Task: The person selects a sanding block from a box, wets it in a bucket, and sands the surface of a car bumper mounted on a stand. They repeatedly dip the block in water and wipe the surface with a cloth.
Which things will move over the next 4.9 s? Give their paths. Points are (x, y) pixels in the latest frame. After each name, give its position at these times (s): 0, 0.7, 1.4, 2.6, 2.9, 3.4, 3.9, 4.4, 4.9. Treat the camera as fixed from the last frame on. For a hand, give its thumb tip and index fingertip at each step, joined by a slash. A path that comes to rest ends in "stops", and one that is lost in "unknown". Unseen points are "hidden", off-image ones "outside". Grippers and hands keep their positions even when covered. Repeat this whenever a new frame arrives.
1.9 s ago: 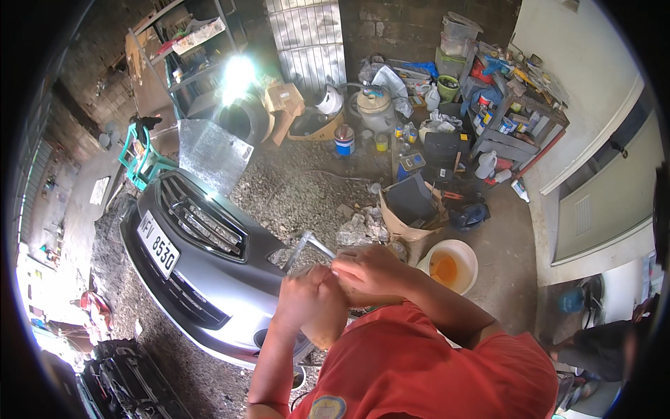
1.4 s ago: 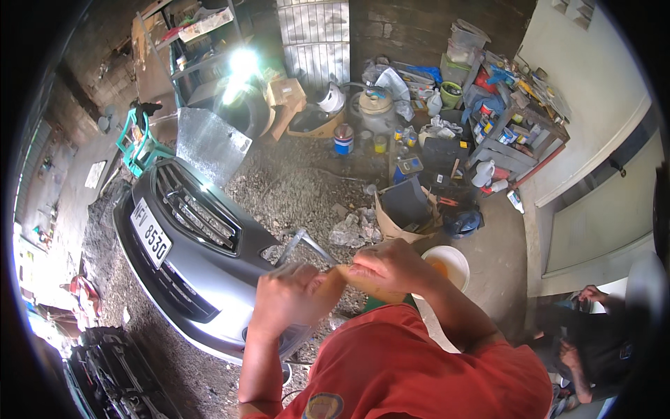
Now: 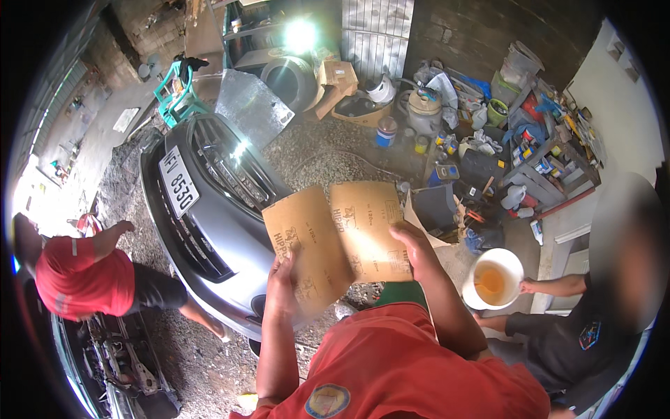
sandpaper piece, tan back and dark grit: (307, 249) (322, 248) (299, 233) (379, 235) (353, 248) (361, 267) (376, 271) (376, 279) (368, 271)
tan sandpaper half sheet: (370, 230) (381, 237) (426, 253) (450, 204) stops
left hand: (290, 252)/(298, 243) (296, 240)/(307, 233) (283, 232)/(283, 223) (321, 225)/(349, 221) (330, 244)/(339, 233) (354, 255)/(350, 250) (345, 255)/(352, 256) (346, 257)/(352, 258) (344, 253)/(348, 245)
right hand: (394, 227)/(387, 221) (413, 220)/(399, 217) (453, 245)/(450, 242) (399, 243)/(391, 232) (386, 271)/(363, 255) (373, 261)/(374, 227) (383, 252)/(386, 242) (392, 255)/(389, 242) (401, 237)/(399, 243)

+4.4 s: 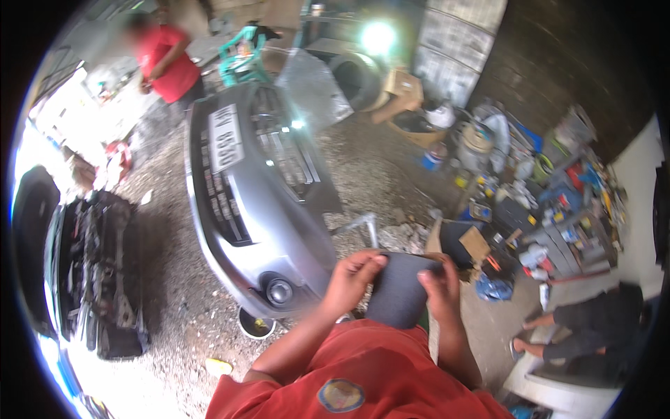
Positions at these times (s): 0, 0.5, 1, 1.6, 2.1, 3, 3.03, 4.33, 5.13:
sandpaper piece, tan back and dark grit: (401, 289) (395, 280) (393, 276) (386, 265) (371, 251) (381, 254) (385, 256) (368, 305) (320, 252)
small tan sandpaper piece: hidden hidden hidden hidden hidden hidden hidden (406, 311) (482, 263)
left hand: (381, 260)/(385, 263) (382, 255)/(386, 250) (377, 248)/(380, 242) (361, 237)/(365, 233) (336, 228)/(343, 228) (360, 257)/(359, 249) (362, 259)/(361, 251) (380, 277)/(383, 275) (298, 229)/(298, 238)
right hand: (423, 272)/(423, 259) (434, 258)/(430, 264) (429, 254)/(423, 262) (407, 272)/(407, 280) (397, 280)/(388, 293) (405, 250)/(408, 230) (404, 249)/(407, 230) (392, 276)/(398, 275) (502, 260)/(497, 263)

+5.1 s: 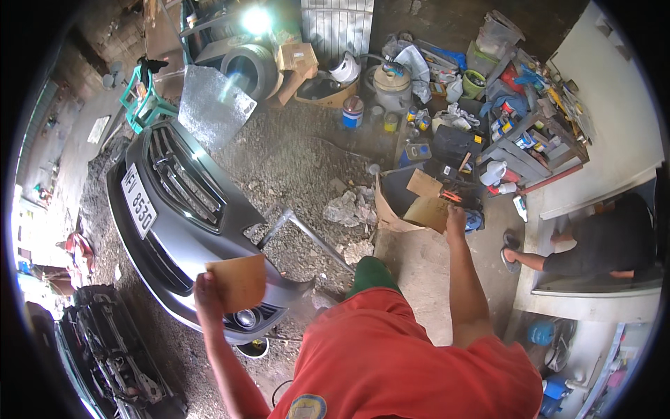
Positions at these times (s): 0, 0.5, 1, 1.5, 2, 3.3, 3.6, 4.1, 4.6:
sandpaper piece, tan back and dark grit: (238, 283) (316, 306) (282, 356) outside outside (103, 345) (99, 327) (92, 286) (107, 278)
left hand: (207, 273)/(215, 278) (312, 323)/(308, 313) (285, 371)/(286, 368) outside outside (96, 334)/(98, 335) (93, 316)/(95, 317) (85, 275)/(88, 275) (104, 263)/(107, 265)
right hand: (447, 203)/(444, 207) (381, 243)/(383, 242) (288, 344)/(272, 339) outside outside (97, 335)/(106, 340) (96, 321)/(103, 325) (92, 292)/(99, 294) (104, 289)/(110, 291)

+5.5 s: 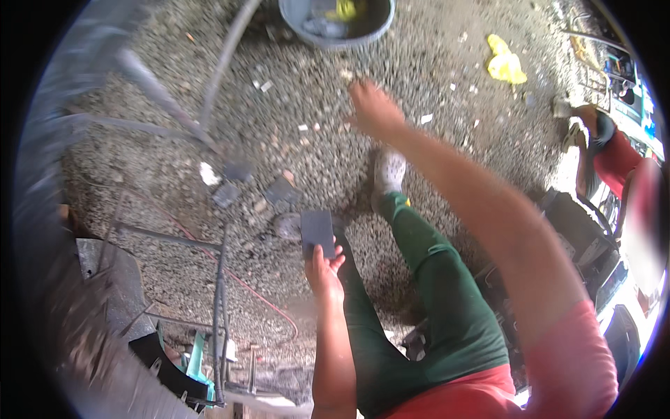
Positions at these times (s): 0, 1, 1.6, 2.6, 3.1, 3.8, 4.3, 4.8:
sandpaper piece, tan back and dark grit: (317, 234) (292, 186) hidden (371, 390) (428, 382) outside hidden hidden
gray water bucket: (336, 15) (315, 131) (325, 168) stops
left hand: (317, 246)/(321, 239) (296, 205)/(290, 191) (304, 175)/(299, 175) (292, 390)/(286, 366) (232, 416)/(224, 408) (143, 418)/(124, 404) outside/(127, 410) outside/(129, 411)
right hand: (343, 119)/(349, 89) (323, 189)/(317, 177) (329, 182)/(331, 182) (404, 407)/(379, 368) (440, 387)/(431, 373) outside outside outside

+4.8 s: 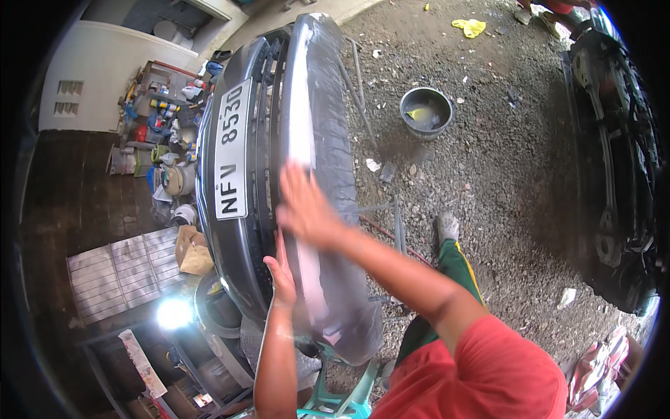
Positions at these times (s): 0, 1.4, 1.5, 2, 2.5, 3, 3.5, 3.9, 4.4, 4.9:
left hand: (264, 258)/(283, 229) (258, 255)/(281, 223) (259, 253)/(281, 222) (266, 252)/(281, 222) (276, 249)/(285, 228) (283, 262)/(281, 239) (286, 268)/(280, 245) (287, 268)/(280, 247) stops
right hand: (281, 220)/(289, 177) (286, 216)/(293, 177) (281, 206)/(294, 169) (277, 165)/(295, 132) (278, 161)/(290, 126) (272, 169)/(280, 129) (272, 198)/(272, 151) (268, 151)/(272, 112) (276, 202)/(272, 155) (277, 232)/(281, 186)

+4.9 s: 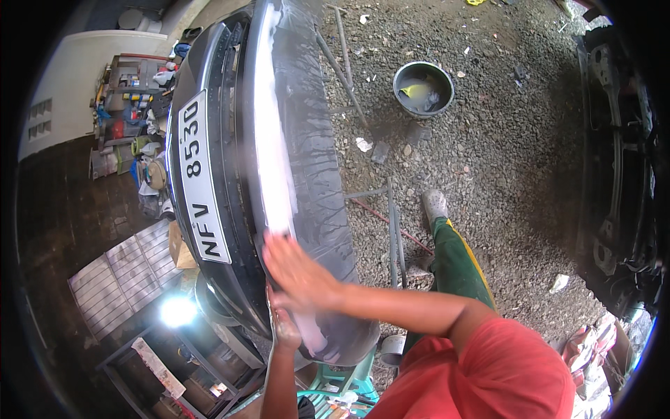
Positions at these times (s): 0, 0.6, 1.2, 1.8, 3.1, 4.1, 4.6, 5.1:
sandpaper piece, tan back and dark grit: hidden hidden (267, 65) (280, 55) hidden (284, 287) (286, 301) (292, 307)
left hand: (279, 309)/(268, 281) (281, 310)/(267, 282) (281, 305)/(267, 275) (311, 297)/(274, 275) (304, 384)/(287, 372) (283, 377)/(276, 355) (285, 375)/(276, 352) (288, 371)/(280, 352)
right hand: (265, 283)/(261, 229) (264, 260)/(260, 206) (240, 124)/(257, 71) (282, 71)/(291, 43) (428, 92)/(418, 81) (316, 255)/(298, 287) (329, 292)/(301, 312) (334, 293)/(307, 313)

